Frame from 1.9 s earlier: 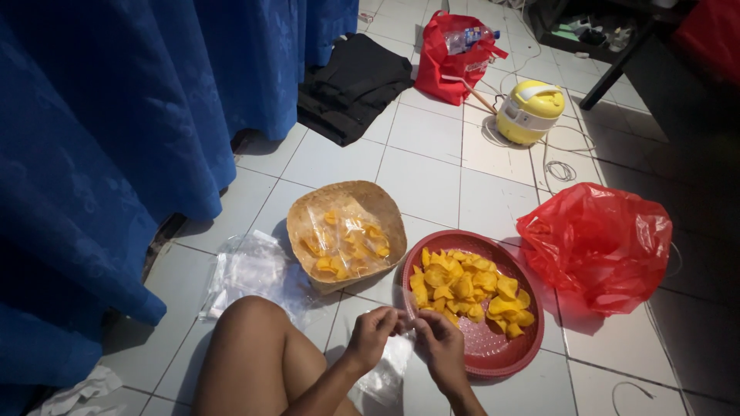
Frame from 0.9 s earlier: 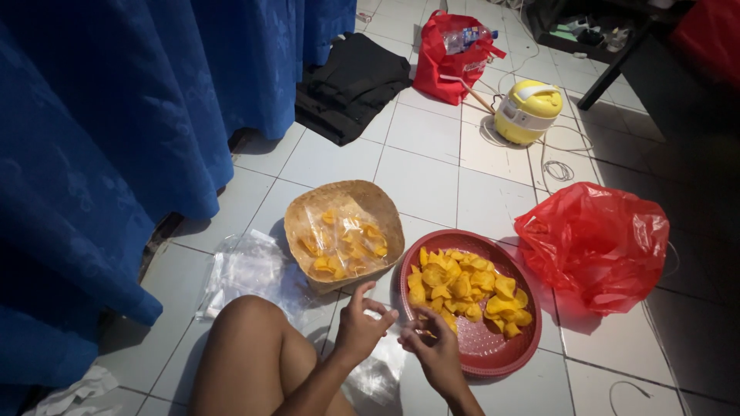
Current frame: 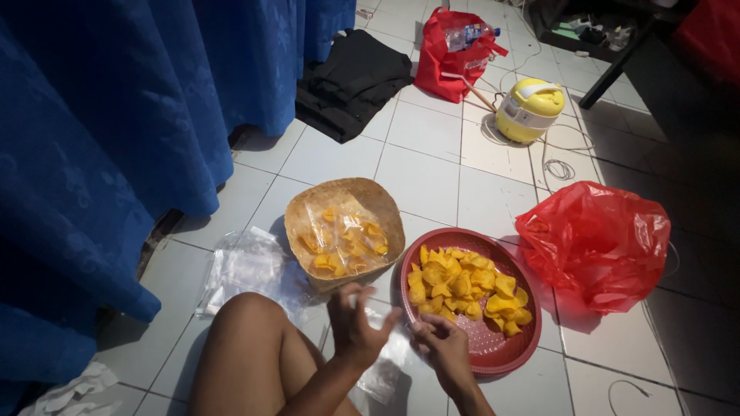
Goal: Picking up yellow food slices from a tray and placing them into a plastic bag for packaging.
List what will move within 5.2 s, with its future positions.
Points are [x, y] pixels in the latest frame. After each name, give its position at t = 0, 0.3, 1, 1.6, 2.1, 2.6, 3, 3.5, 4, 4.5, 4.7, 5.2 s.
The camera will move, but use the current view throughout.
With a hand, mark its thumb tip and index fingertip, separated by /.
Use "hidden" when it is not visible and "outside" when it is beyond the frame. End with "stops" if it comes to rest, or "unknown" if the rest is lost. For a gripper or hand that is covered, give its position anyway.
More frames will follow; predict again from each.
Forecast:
small clear plastic bag: [387, 326] [401, 333] [407, 336] [405, 339] [409, 341] [414, 334] [416, 330] [425, 320] [420, 323] [412, 325] [409, 337] [408, 345]
left hand: [398, 308]/[373, 293] [417, 336]/[412, 327] [414, 329]/[411, 330] [404, 370]/[416, 301] [417, 353]/[415, 305] [400, 349]/[412, 302] [406, 360]/[414, 305] [381, 305]/[406, 303] [407, 323]/[388, 324] [379, 294]/[403, 301] [413, 331]/[415, 325] [411, 325]/[413, 337]
right hand: [413, 325]/[417, 318] [416, 325]/[422, 320] [417, 324]/[429, 311] [417, 325]/[417, 325] [416, 332]/[417, 328] [424, 329]/[429, 320] [418, 336]/[420, 343] [438, 323]/[437, 324] [433, 326]/[431, 331] [435, 327]/[433, 328] [418, 334]/[418, 329] [412, 336]/[415, 331]

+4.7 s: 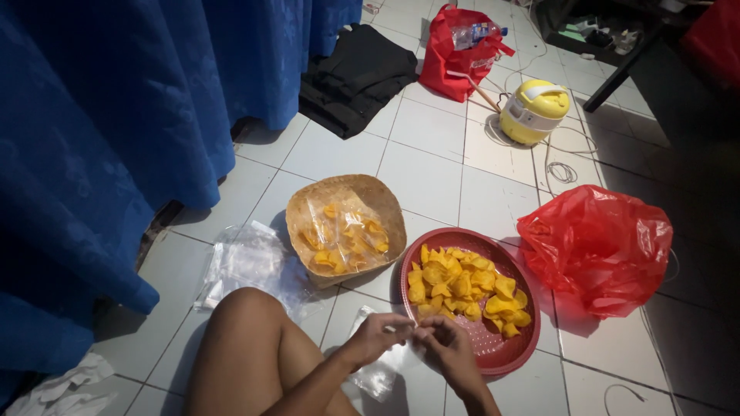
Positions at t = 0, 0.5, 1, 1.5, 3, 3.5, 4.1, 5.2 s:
small clear plastic bag: [409, 335] [408, 344] [396, 350] [390, 356] [417, 316] [417, 318] [387, 331] [392, 329]
left hand: [414, 329]/[416, 323] [412, 324]/[413, 335] [418, 328]/[427, 331] [412, 328]/[422, 342] [394, 303]/[397, 310] [395, 307]/[393, 302] [389, 303]/[381, 306] [377, 300]/[387, 289]
right hand: [418, 333]/[419, 327] [413, 334]/[416, 329] [419, 337]/[421, 333] [423, 340]/[421, 342] [447, 314]/[439, 302] [432, 319]/[412, 306] [386, 342]/[369, 328] [374, 354]/[375, 321]

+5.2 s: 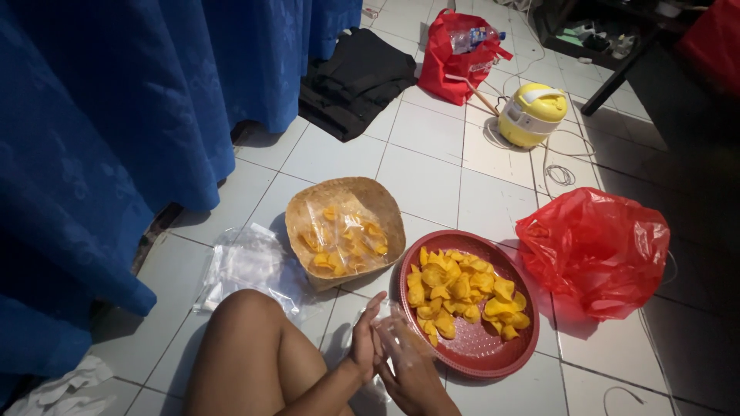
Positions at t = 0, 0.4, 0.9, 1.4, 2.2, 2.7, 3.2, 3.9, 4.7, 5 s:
small clear plastic bag: [391, 332] [387, 328] [378, 319] [379, 317] [380, 318] [379, 319] [381, 316] [387, 323] [385, 315] [386, 314]
yellow food slice: hidden hidden hidden hidden hidden [458, 319] [446, 332] [387, 322] [383, 312] [382, 312]
left hand: [376, 302]/[386, 292] [384, 306]/[390, 298] [354, 299]/[362, 301] [353, 298]/[364, 298] [356, 298]/[365, 299] [353, 298]/[365, 299] [360, 296]/[373, 304] [371, 301]/[404, 307] [365, 297]/[397, 304] [364, 295]/[400, 303]
right hand: [373, 357]/[374, 323] [376, 356]/[372, 337] [436, 322]/[435, 315] [426, 330]/[434, 320] [426, 337]/[438, 323] [448, 318]/[452, 309] [435, 320]/[436, 312] [403, 333]/[407, 322] [442, 340]/[443, 344] [435, 340]/[443, 347]

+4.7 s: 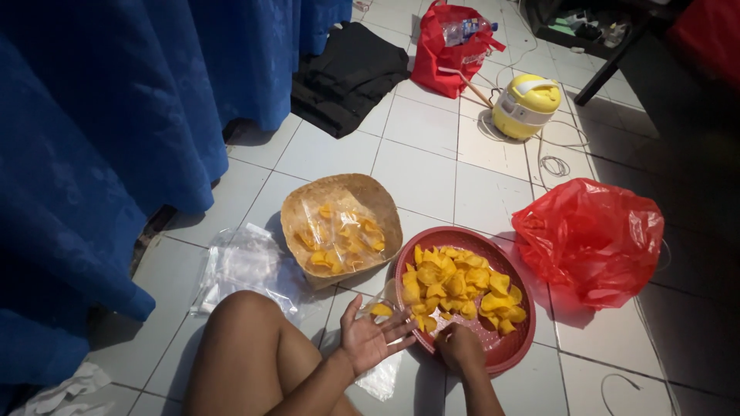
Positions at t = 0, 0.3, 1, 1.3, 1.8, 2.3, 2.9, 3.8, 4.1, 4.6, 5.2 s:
yellow food slice: hidden hidden [468, 313] [447, 314] [413, 315] [381, 317] stops
right hand: [440, 335]/[441, 338] [433, 334]/[442, 341] [457, 305]/[456, 306] [443, 317]/[443, 317] [405, 326]/[411, 320] [472, 304]/[472, 303] [429, 327]/[436, 312] [427, 329]/[430, 329] [440, 316]/[437, 317] [409, 319]/[424, 313] [406, 323]/[413, 319]

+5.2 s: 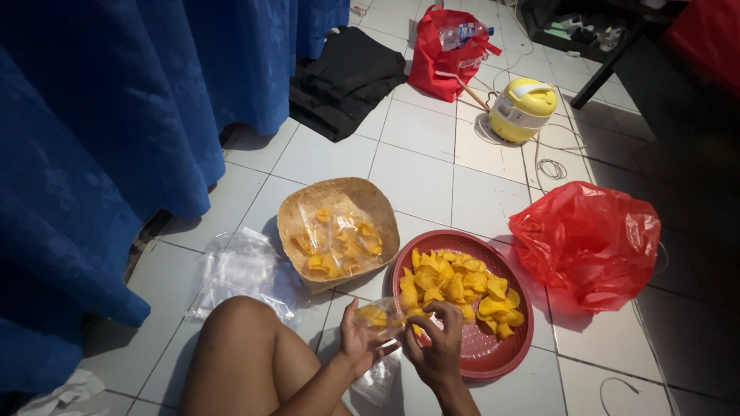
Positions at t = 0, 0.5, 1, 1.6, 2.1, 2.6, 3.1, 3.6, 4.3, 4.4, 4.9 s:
small clear plastic bag: [384, 318] [387, 324] [409, 316] [409, 324] [407, 317] [409, 306] stops
yellow food slice: [371, 314] [383, 326] [412, 318] [412, 332] [401, 323] [398, 313] stops
yellow food slice: [378, 318] [387, 329] [415, 319] [416, 333] [407, 324] [407, 312] stops
yellow food slice: [413, 315] [388, 323] [416, 312] [416, 317] [415, 315] [418, 308] [417, 310] [418, 306] [418, 305] [418, 306] [413, 309]
left hand: [357, 299]/[391, 309] [365, 300]/[403, 327] [391, 312]/[386, 296] [397, 325]/[388, 302] [380, 305]/[388, 311] [372, 303]/[380, 310] [372, 304]/[381, 313] [371, 304]/[381, 311] [373, 306]/[381, 312] [373, 306]/[382, 312] [379, 313]/[386, 313]
right hand: [404, 327]/[410, 323] [402, 336]/[405, 305] [433, 315]/[430, 313] [428, 321]/[428, 321] [421, 324]/[429, 305] [449, 310]/[445, 299] [424, 333]/[423, 313] [428, 335]/[435, 315] [462, 303]/[461, 302] [454, 307]/[454, 304] [438, 310]/[437, 305]

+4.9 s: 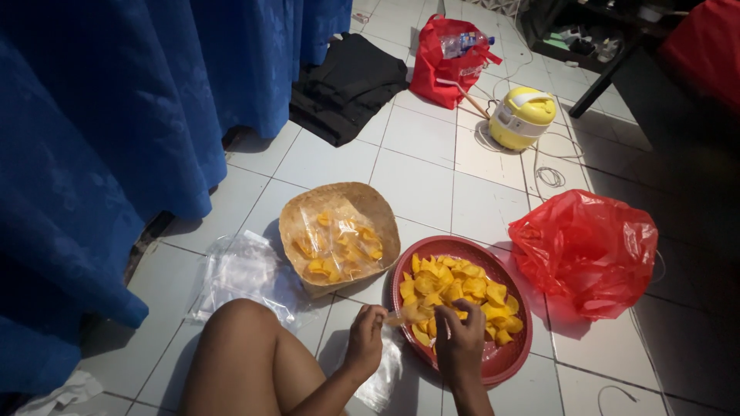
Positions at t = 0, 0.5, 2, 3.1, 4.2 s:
small clear plastic bag: [410, 315] [407, 320] [394, 319] [408, 326] [413, 318]
yellow food slice: [404, 318] [403, 322] [402, 330] [408, 336] [407, 324]
yellow food slice: [413, 313] [410, 317] [383, 308] [398, 323] [414, 317]
left hand: [379, 317]/[386, 317] [380, 316]/[388, 317] [367, 308]/[373, 309] [375, 313]/[384, 314] [380, 312]/[390, 314]
right hand: [437, 314]/[437, 310] [421, 322]/[419, 313] [436, 338]/[439, 312] [473, 307]/[477, 295] [454, 315]/[447, 322]

